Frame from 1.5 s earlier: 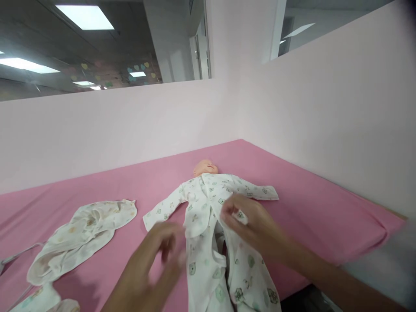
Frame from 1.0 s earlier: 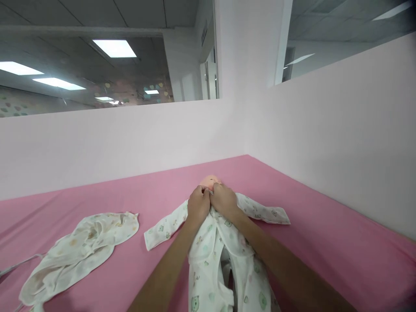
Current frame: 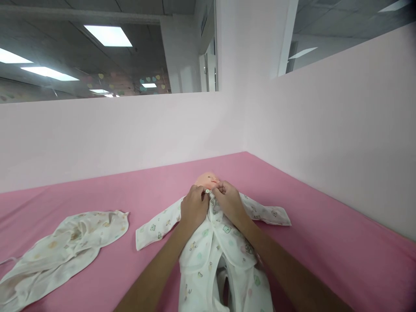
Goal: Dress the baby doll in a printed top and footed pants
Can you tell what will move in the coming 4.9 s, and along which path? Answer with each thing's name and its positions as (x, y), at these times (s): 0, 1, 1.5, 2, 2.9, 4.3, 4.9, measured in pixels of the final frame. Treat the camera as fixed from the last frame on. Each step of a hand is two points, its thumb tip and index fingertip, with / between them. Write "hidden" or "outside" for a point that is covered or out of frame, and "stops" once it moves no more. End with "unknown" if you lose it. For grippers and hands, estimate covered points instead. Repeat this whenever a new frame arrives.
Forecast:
white top with green print: (213, 225) (214, 230) (212, 229) (211, 229) (209, 227) (245, 216) (225, 219)
left hand: (205, 193)/(208, 197) (205, 205)/(209, 214) (203, 208)/(200, 212) (199, 207)/(195, 210) (198, 225)/(198, 225) (172, 209)/(169, 202) (167, 202)/(166, 207)
right hand: (216, 190)/(215, 193) (219, 204)/(216, 200) (217, 204)/(213, 200) (214, 204)/(214, 201) (220, 226)/(222, 235) (285, 206)/(284, 208) (183, 220)/(173, 210)

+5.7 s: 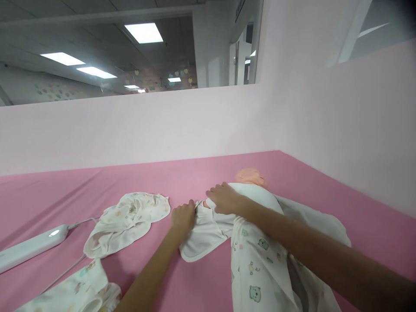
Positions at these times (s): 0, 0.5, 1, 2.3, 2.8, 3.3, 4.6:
baby doll: (255, 201) (259, 201) (257, 203) (252, 196) (250, 197) (244, 196) (242, 198)
white top with green print: (220, 227) (219, 226) (216, 227) (276, 208) (285, 210) (292, 219) (286, 221)
left hand: (191, 210)/(191, 209) (194, 207)/(190, 211) (195, 203)/(189, 211) (287, 205)/(287, 201) (282, 203)/(281, 200) (312, 213)/(315, 208) (318, 202)/(301, 193)
right hand: (217, 206)/(211, 199) (214, 205)/(214, 198) (202, 210)/(200, 198) (352, 205)/(359, 205) (344, 193)/(349, 195) (327, 202)/(325, 206) (326, 203)/(323, 204)

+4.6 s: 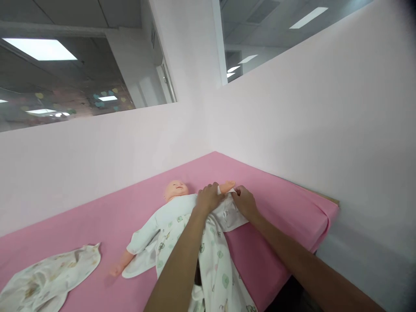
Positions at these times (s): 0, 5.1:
white top with green print: (224, 215) (250, 195)

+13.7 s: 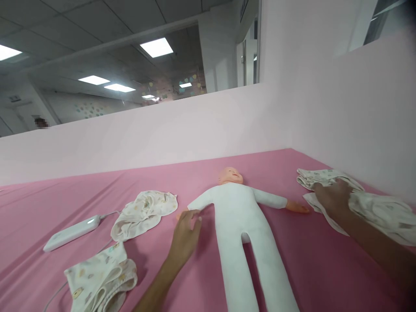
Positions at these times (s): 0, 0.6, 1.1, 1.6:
cream top with pastel print: (144, 213) (142, 214) (156, 184) (196, 225)
left hand: (199, 217)/(201, 212) (176, 196)/(168, 197) (151, 162)/(153, 167) (171, 160)/(167, 166)
right hand: (315, 180)/(330, 177) (293, 193)/(298, 183) (292, 193)/(295, 184) (247, 218)/(248, 190)

